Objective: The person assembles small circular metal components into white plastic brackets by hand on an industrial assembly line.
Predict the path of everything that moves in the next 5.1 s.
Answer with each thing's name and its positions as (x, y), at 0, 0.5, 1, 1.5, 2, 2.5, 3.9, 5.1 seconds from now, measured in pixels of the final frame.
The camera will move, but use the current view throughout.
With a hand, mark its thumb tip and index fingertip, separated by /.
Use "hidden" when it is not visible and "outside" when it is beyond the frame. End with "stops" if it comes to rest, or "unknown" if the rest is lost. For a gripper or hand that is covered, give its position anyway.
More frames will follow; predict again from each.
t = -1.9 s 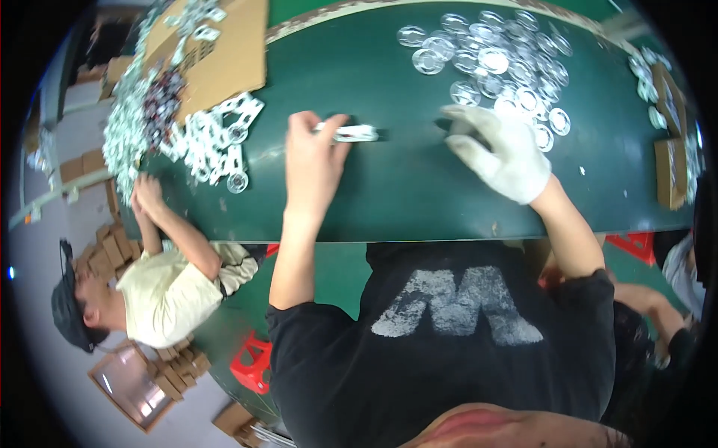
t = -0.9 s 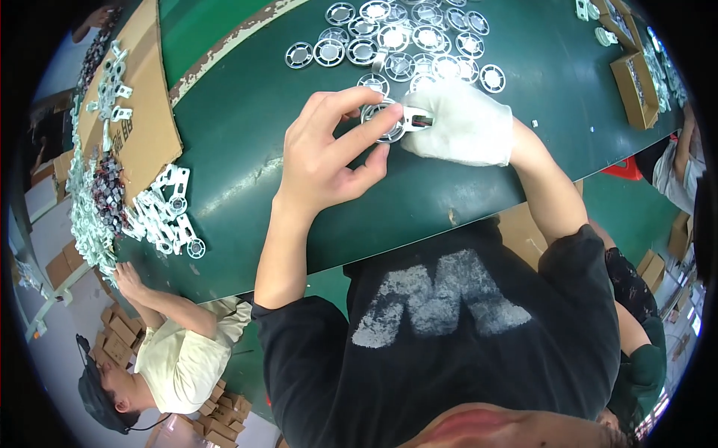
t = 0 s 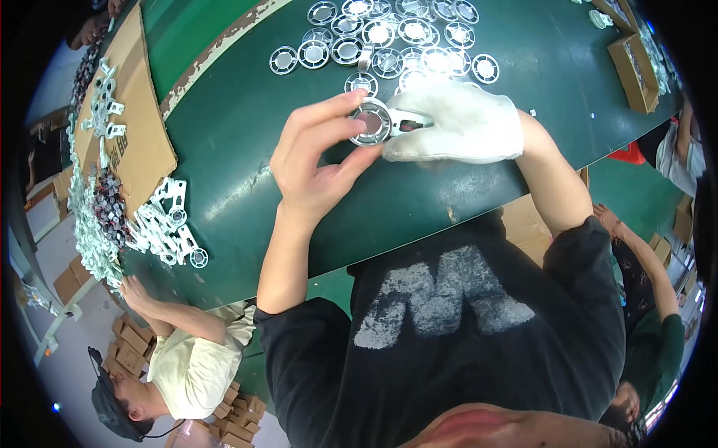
white plastic bracket: (395, 121) (366, 129) (229, 13) hidden hidden hidden hidden hidden
round silver metal cover: (368, 121) (352, 137) (217, 23) hidden hidden hidden hidden hidden
white plastic bracket: hidden hidden hidden hidden (136, 244) (137, 244) (389, 60) (377, 103)
round silver metal cover: hidden hidden hidden hidden hidden hidden (337, 101) (356, 105)
pile of white plastic brackets: (164, 224) (164, 224) (164, 224) (177, 213) (198, 211) (210, 202) stops
left hand: (384, 140)/(362, 119) (377, 142)/(381, 99) (211, 20)/(222, 15) (135, 216)/(128, 225) (167, 205)/(163, 206) (148, 231)/(146, 235) (311, 107)/(302, 84) (381, 123)/(348, 83)
right hand: (387, 144)/(410, 143) (358, 149)/(367, 130) (396, 79)/(387, 62) (396, 98)/(379, 88) (395, 101)/(382, 94) (393, 96)/(380, 89) (370, 81)/(374, 69) (385, 105)/(385, 93)

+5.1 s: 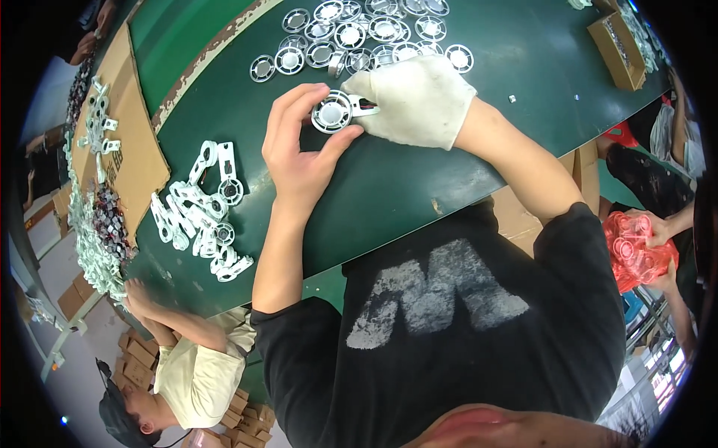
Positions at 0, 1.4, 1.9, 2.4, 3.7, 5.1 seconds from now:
white plastic bracket: (355, 108) (360, 121) (333, 145) outside outside outside
round silver metal cover: (332, 111) (342, 136) (327, 159) (163, 11) outside outside
bunch of white plastic brackets: (98, 123) (98, 123) (98, 123) (98, 123) (131, 127) hidden
left hand: (361, 126)/(325, 89) (373, 148)/(345, 102) (371, 141)/(374, 116) (187, 3)/(199, 1) (119, 121)/(118, 123) (112, 89)/(113, 94)
right hand: (364, 108)/(365, 96) (340, 149)/(358, 135) (351, 154)/(345, 137) (350, 188)/(332, 169) (372, 181)/(352, 180) (390, 186)/(369, 181)

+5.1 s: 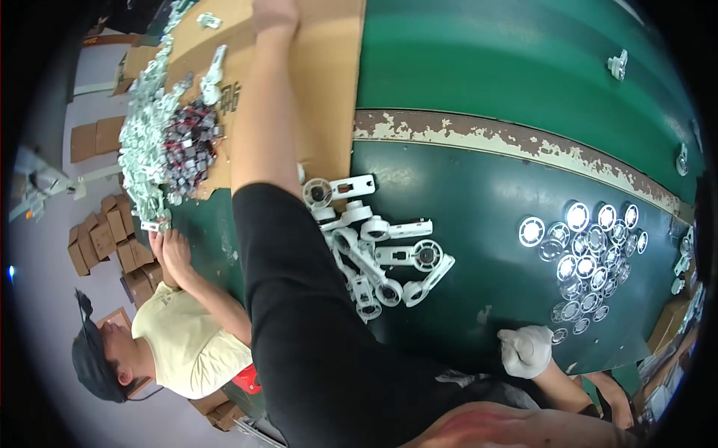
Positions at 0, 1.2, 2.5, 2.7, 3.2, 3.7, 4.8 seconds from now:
white plastic bracket: hidden (564, 355) (555, 372) (555, 370) (558, 386) (551, 387) hidden
round silver metal cover: hidden hidden (532, 325) (527, 318) (520, 325) (513, 332) hidden
left hand: outside (554, 333)/(568, 331) (517, 328)/(548, 320) (517, 327)/(547, 317) (514, 330)/(543, 334) (527, 346)/(540, 325) (344, 183)/(330, 173)
right hand: (507, 339)/(504, 334) (594, 292)/(587, 264) (535, 333)/(544, 285) (534, 332)/(542, 284) (516, 341)/(526, 311) (510, 328)/(522, 308) (531, 323)/(534, 302)

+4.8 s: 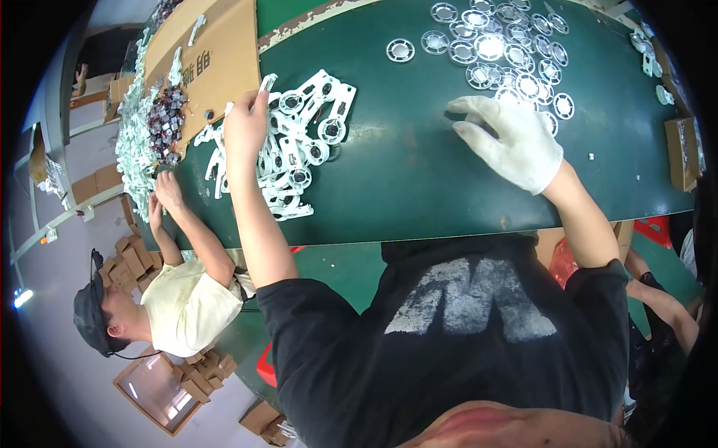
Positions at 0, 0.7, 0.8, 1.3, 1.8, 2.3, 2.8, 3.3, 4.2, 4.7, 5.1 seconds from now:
white plastic bracket: (265, 87) (477, 125) (478, 98) (479, 94) (486, 105) (484, 109) (472, 116) outside outside outside hidden
round silver metal cover: (399, 50) (399, 50) (407, 49) (445, 89) (458, 101) (458, 116) (454, 125) outside hidden hidden hidden
white plastic bracket: (338, 114) (338, 114) (338, 114) (338, 114) (338, 114) (338, 114) (338, 114) (338, 114) (447, 123) (502, 59) (486, 78)
round silver metal cover: (434, 41) (434, 41) (434, 41) (434, 41) (434, 41) (434, 41) (434, 41) (434, 41) (434, 41) (422, 59) (409, 88)
left hand: (263, 92)/(258, 96) (447, 86)/(466, 67) (409, 58)/(417, 32) (448, 107)/(447, 57) (468, 127)/(470, 77) (465, 135)/(475, 89) (483, 140)/(482, 94) outside (440, 111)/(428, 96) (432, 67)/(425, 57) (429, 94)/(416, 73)
right hand: (464, 126)/(457, 107) (473, 115)/(451, 108) (483, 96)/(459, 85) (486, 107)/(470, 71) (484, 114)/(469, 68) (467, 122)/(465, 114) (450, 133)/(452, 118) (473, 98)/(473, 66) (462, 118)/(450, 92) (504, 76)/(505, 56) (493, 92)/(489, 68)

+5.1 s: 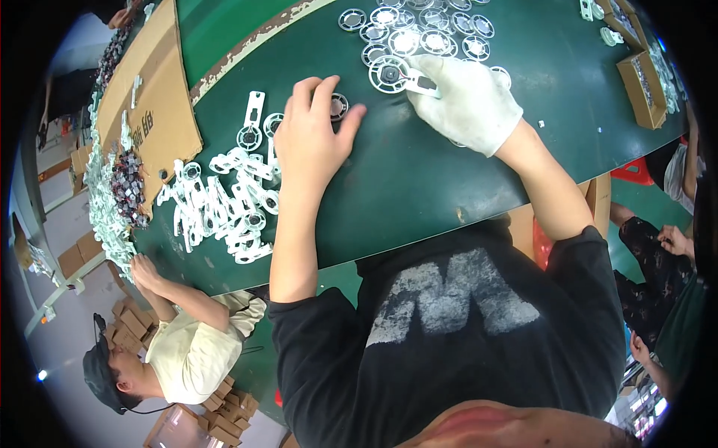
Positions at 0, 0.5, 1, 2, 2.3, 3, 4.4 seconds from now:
white plastic bracket: (402, 77) (401, 112) (401, 126) (331, 63) (311, 45) (257, 5) hidden
round silver metal cover: (335, 106) (376, 121) (378, 126) (300, 63) hidden hidden hidden
white plastic bracket: (251, 122) (251, 122) (251, 122) (251, 122) (251, 122) (404, 102) (418, 84)
round silver metal cover: hidden (379, 55) (379, 55) (379, 55) (379, 55) (379, 55) (325, 127)
left hand: (356, 107)/(339, 89) (389, 139)/(369, 89) (395, 147)/(378, 101) (289, 42)/(305, 43) (219, 49)/(215, 47) (398, 119)/(382, 81) (326, 132)/(322, 97)
right hand: (418, 88)/(409, 64) (419, 117)/(408, 97) (412, 131)/(402, 107) (383, 139)/(380, 111) (383, 150)/(375, 129) (404, 97)/(385, 61) (418, 90)/(420, 69)

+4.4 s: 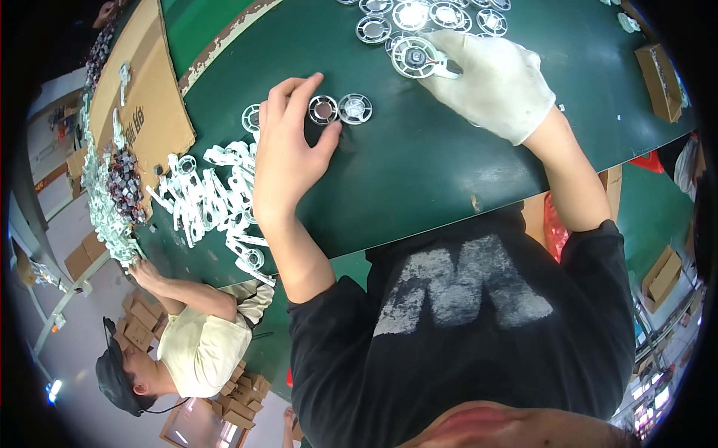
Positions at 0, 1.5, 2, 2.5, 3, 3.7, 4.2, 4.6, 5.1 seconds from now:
white plastic bracket: (424, 60) (398, 116) (384, 116) outside hidden hidden hidden hidden hidden
round silver metal cover: (323, 110) (389, 129) (385, 126) hidden hidden hidden hidden hidden hidden
white plastic bracket: (255, 125) (255, 125) (255, 125) (255, 125) (281, 122) (421, 59) (406, 116) (411, 119) (415, 124)
round silver metal cover: (355, 109) (355, 109) (355, 109) (355, 109) (355, 109) (380, 105) (343, 124) (389, 116) (389, 123)
left hand: (324, 116)/(318, 78) (390, 138)/(393, 89) (410, 132)/(408, 92) outside (285, 98)/(264, 97) (393, 110)/(364, 95) (359, 99)/(361, 74) (396, 128)/(401, 86) (416, 147)/(384, 85)
right hand: (425, 67)/(425, 44) (383, 147)/(395, 133) (384, 137)/(397, 112) (392, 88)/(380, 47) (384, 121)/(374, 69) (420, 68)/(423, 50) (420, 125)/(423, 120) (421, 130)/(420, 121) (420, 134)/(420, 124)

